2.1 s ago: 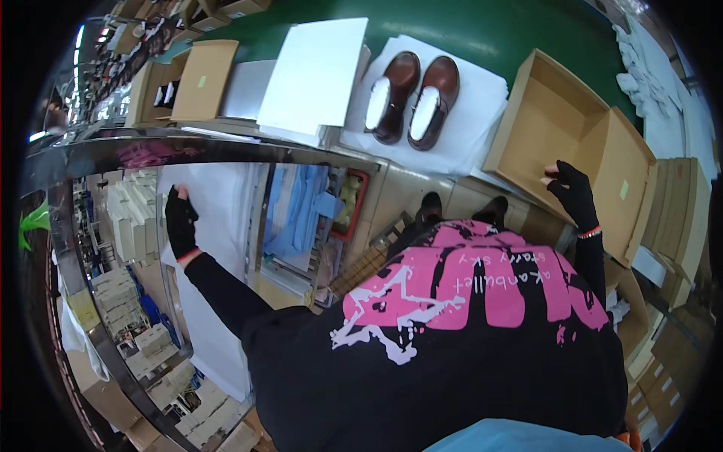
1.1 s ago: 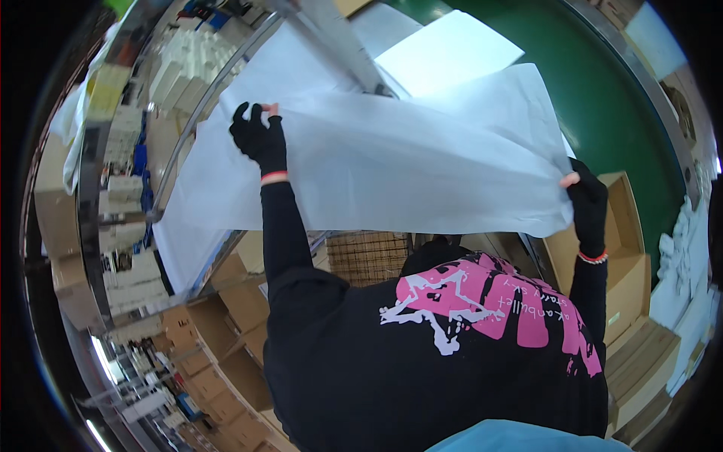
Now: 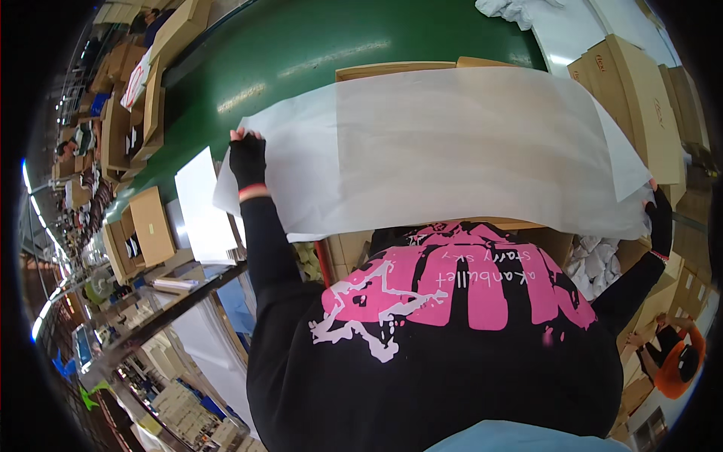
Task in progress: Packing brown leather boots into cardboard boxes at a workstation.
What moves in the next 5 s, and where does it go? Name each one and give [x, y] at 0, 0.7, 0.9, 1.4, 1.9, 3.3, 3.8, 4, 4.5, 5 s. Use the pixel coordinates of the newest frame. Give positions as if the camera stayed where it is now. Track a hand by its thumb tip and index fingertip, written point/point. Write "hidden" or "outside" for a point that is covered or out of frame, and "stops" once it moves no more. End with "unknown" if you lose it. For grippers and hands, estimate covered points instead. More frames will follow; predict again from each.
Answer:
translucent tissue paper sheet: [441, 153] [409, 134] [400, 127] [444, 132] [441, 129] [432, 134] [462, 137] [462, 137] [495, 142] [499, 143]
cardboard shoe box: [452, 141] [452, 141] [452, 141] [452, 141] [452, 141] [452, 141] [452, 141] [452, 141] [452, 141] [486, 145]
brown leather boot: [250, 196] [250, 196] [250, 196] [250, 196] [250, 196] [211, 200] [326, 163] [427, 120] [434, 115] [434, 118]
left hand: [249, 122]/[256, 121] [337, 147]/[328, 126] [340, 140]/[328, 117] [376, 174]/[365, 137] [375, 175]/[365, 148] [180, 195]/[183, 204] [272, 108]/[290, 109] [348, 153]/[343, 130] [390, 174]/[389, 141] [360, 132]/[356, 126]
right hand: [648, 204]/[652, 181] [478, 151]/[500, 107] [448, 183]/[447, 117] [414, 105]/[423, 95] [413, 112]/[418, 78] [429, 160]/[427, 118] [364, 172]/[355, 140] [442, 132]/[436, 124] [442, 109]/[433, 109] [428, 176]/[421, 182]

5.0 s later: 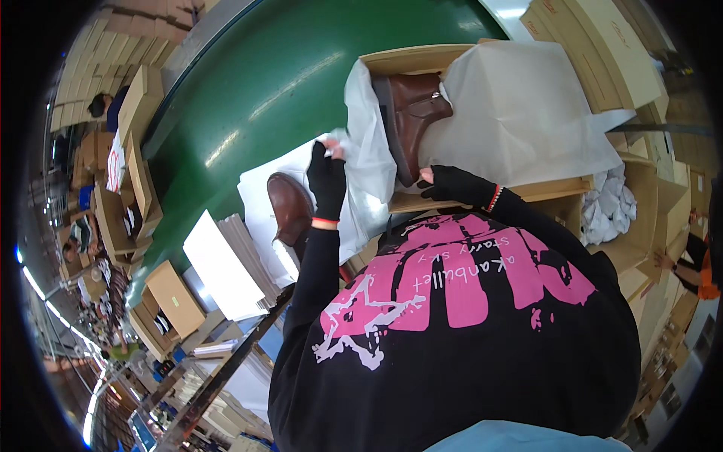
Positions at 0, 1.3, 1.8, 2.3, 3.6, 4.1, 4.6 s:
translucent tissue paper sheet: [480, 119] [469, 102] [506, 101] [506, 101] [509, 127] [518, 126] [521, 134]
brown leather boot: [289, 215] [289, 215] [289, 215] [289, 215] [290, 225] [405, 149] [465, 147]
white divider sheet: [220, 268] [220, 275] [217, 280] [352, 137] [445, 121] stops
left hand: [344, 152]/[339, 148] [215, 256]/[201, 262] [204, 291]/[202, 302] [304, 167]/[280, 148] [309, 238]/[277, 212] [394, 167]/[370, 121] [452, 156]/[444, 120]
right hand: [423, 173]/[419, 181] [434, 155]/[425, 128] [341, 226]/[324, 204] [446, 153]/[446, 132] [552, 136]/[560, 133] [570, 129]/[570, 130] [532, 175]/[539, 147]

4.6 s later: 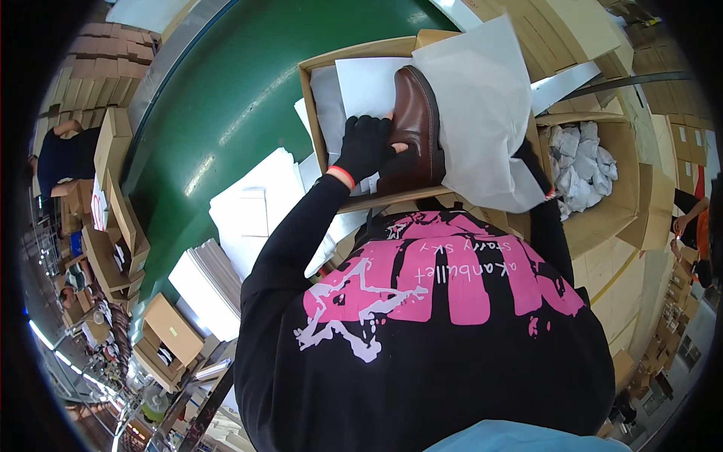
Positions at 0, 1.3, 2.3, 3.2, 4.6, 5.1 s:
translucent tissue paper sheet: [474, 113] [378, 122] [371, 126] hidden hidden hidden
cardboard shoe box: [412, 124] [412, 124] [365, 128] [387, 111] hidden hidden
cardboard shoe box: [122, 243] [122, 243] [122, 243] [122, 243] [122, 243] [122, 220]
left hand: [402, 146]/[389, 112] [416, 187]/[423, 176] [290, 163]/[316, 154] [321, 171]/[318, 140] [289, 166]/[290, 159] [140, 205]/[135, 215]
right hand: [492, 152]/[496, 123] [388, 53]/[392, 39] [477, 138]/[446, 97] [466, 152]/[447, 129] [418, 126]/[412, 117] [326, 140]/[323, 131]

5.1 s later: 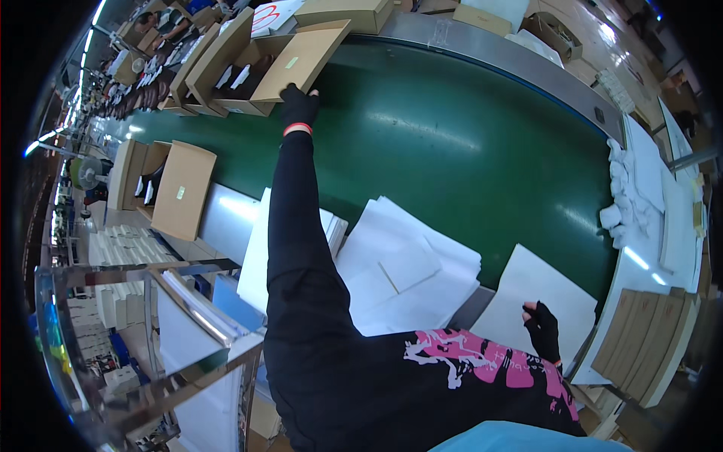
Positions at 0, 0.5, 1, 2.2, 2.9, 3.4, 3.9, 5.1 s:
cardboard shoe box: [271, 70] [284, 79] [544, 183] [599, 267] [546, 319] stops
brown leather boot: [226, 79] [226, 79] [226, 79] [226, 79] [506, 282] [466, 290] [369, 275] [361, 291]
brown leather boot: [245, 79] [245, 79] [245, 79] [245, 79] [541, 322] [538, 323] [541, 352] [410, 296]
translucent tissue paper sheet: hidden hidden hidden hidden hidden hidden [242, 439] [205, 395]
left hand: [313, 95]/[294, 92] [355, 81]/[349, 76] [591, 270]/[601, 226] [536, 261]/[548, 256] [516, 344]/[533, 300] [480, 364]/[474, 315] [370, 331]/[353, 304] [177, 363]/[173, 356]
right hand: [525, 315]/[528, 305] [496, 311]/[498, 300] [513, 309]/[521, 291] [589, 300]/[591, 302] [536, 355]/[542, 340] [535, 331]/[546, 317] [570, 352]/[575, 340] [452, 326]/[451, 315]

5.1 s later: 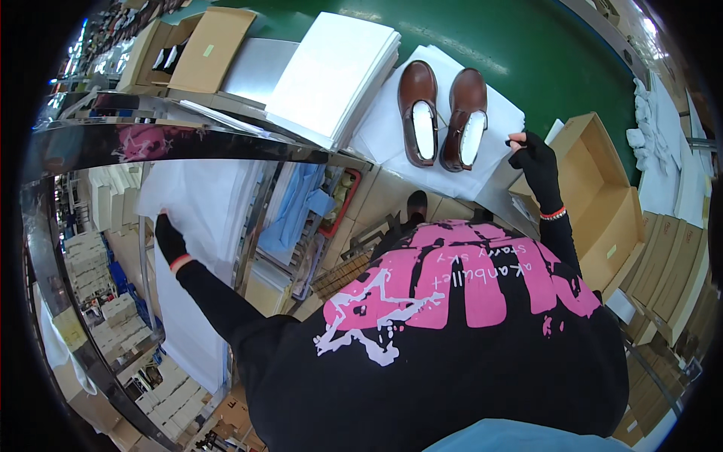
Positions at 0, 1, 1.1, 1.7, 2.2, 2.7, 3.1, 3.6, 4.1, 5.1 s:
translucent tissue paper sheet: [198, 249] [261, 228] [268, 225] [522, 191] [605, 207] [598, 211] [602, 212] [599, 202] [603, 204] [591, 211]
left hand: [173, 210]/[170, 204] [195, 202]/[176, 198] [197, 202]/[182, 196] [380, 130]/[374, 128] [558, 133]/[558, 99] [531, 178]/[522, 161] [526, 199]/[524, 178] [544, 190]/[543, 168] [545, 188]/[545, 166] [373, 170]/[363, 151]
right hand: [515, 146]/[513, 138] [411, 115]/[405, 100] [390, 141]/[390, 100] [652, 247]/[655, 224] [649, 351]/[655, 337] [611, 276]/[624, 264] [601, 143]/[605, 137] [572, 216]/[585, 165] [583, 214]/[593, 192] [552, 225]/[569, 176]

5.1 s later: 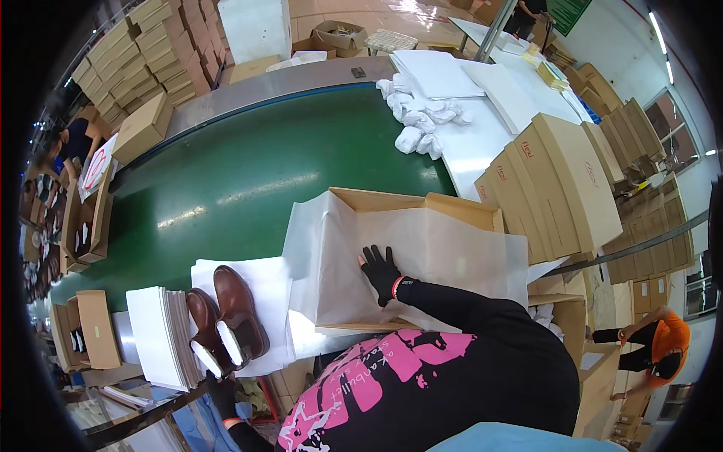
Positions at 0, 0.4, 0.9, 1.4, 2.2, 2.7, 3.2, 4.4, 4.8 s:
cardboard shoe box: [407, 260] [407, 260] [407, 260] [407, 260] [407, 260] [407, 260] [400, 269] [387, 284] [387, 284]
brown leather boot: [207, 331] [197, 337] [129, 349] [235, 343] [379, 256] [356, 249] [350, 252] hidden hidden
translucent tissue paper sheet: [401, 262] [402, 262] [405, 263] [390, 259] [413, 263] [411, 265] [401, 274] [399, 278] [401, 284]
left hand: [229, 384]/[214, 375] [187, 358]/[187, 364] [86, 360]/[87, 352] [191, 328]/[188, 309] [323, 313]/[317, 289] [313, 311]/[308, 296] [273, 278]/[266, 272] [337, 338]/[349, 324] [338, 342]/[343, 326]
right hand: [382, 307]/[358, 257] [372, 313]/[355, 265] [375, 311]/[365, 266] [344, 324]/[327, 262] [387, 244]/[376, 246] [362, 256]/[355, 261] [379, 341]/[366, 325] [456, 256]/[480, 228] [390, 299]/[385, 252]

